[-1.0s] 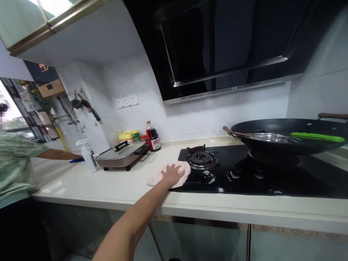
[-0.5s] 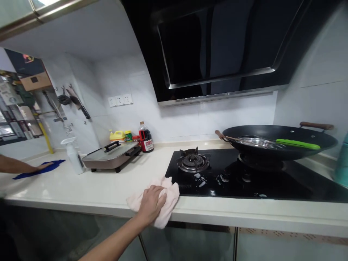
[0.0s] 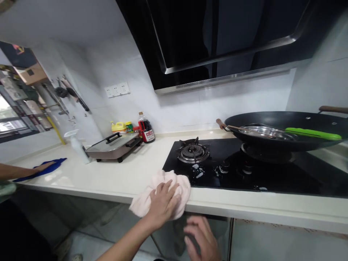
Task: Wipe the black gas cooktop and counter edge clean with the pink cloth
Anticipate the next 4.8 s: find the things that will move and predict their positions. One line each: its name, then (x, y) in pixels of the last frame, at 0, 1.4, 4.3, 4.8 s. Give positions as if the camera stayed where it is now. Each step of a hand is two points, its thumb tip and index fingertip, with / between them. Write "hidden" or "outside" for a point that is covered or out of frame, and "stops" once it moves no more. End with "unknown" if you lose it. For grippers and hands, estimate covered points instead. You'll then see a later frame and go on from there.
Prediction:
pink cloth: (163, 193) (307, 188) (226, 156) (207, 163)
right hand: (184, 233)/(179, 223) (297, 177)/(302, 167) (224, 155)/(225, 156) (206, 157)/(206, 161)

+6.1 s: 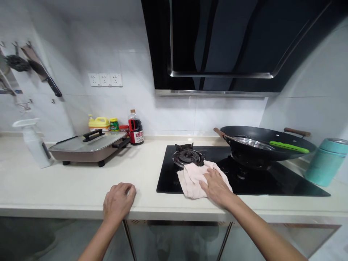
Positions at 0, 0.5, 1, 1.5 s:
pink cloth: (200, 179) (205, 186) (218, 170) (230, 195)
right hand: (199, 182)/(201, 176) (209, 188)/(206, 180) (222, 171)/(221, 161) (235, 198)/(228, 190)

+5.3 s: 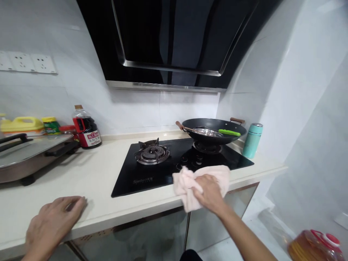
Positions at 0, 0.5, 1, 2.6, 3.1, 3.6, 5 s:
pink cloth: (200, 185) (180, 191) (235, 164) (222, 166) (202, 158) (185, 151) (171, 184)
left hand: (83, 197)/(81, 202) (80, 199)/(78, 205) (81, 200)/(80, 204) (80, 203)/(81, 209) stops
right hand: (194, 188)/(193, 186) (179, 194)/(179, 188) (227, 158)/(230, 161) (214, 162)/(214, 161) unknown

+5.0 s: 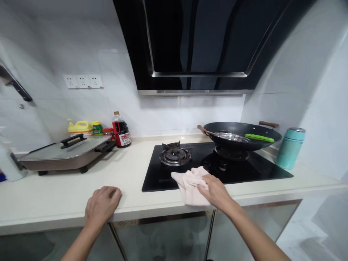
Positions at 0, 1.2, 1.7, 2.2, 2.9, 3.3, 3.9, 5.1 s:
pink cloth: (194, 186) hidden (209, 184) (215, 196) (185, 197) (186, 189) (139, 200) (278, 189)

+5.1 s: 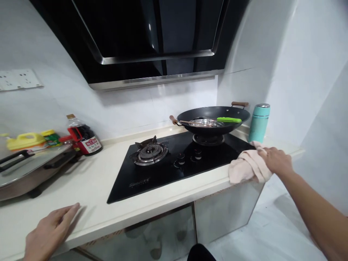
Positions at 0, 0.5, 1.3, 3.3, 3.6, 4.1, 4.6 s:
pink cloth: (250, 167) (198, 190) (180, 201) (143, 177) (98, 174) (131, 196) (140, 198)
right hand: (258, 151)/(259, 153) (204, 177)/(208, 177) (197, 172)/(199, 164) (179, 121)/(191, 119) (159, 153)/(166, 146) (164, 165)/(166, 160) (173, 206)/(167, 196)

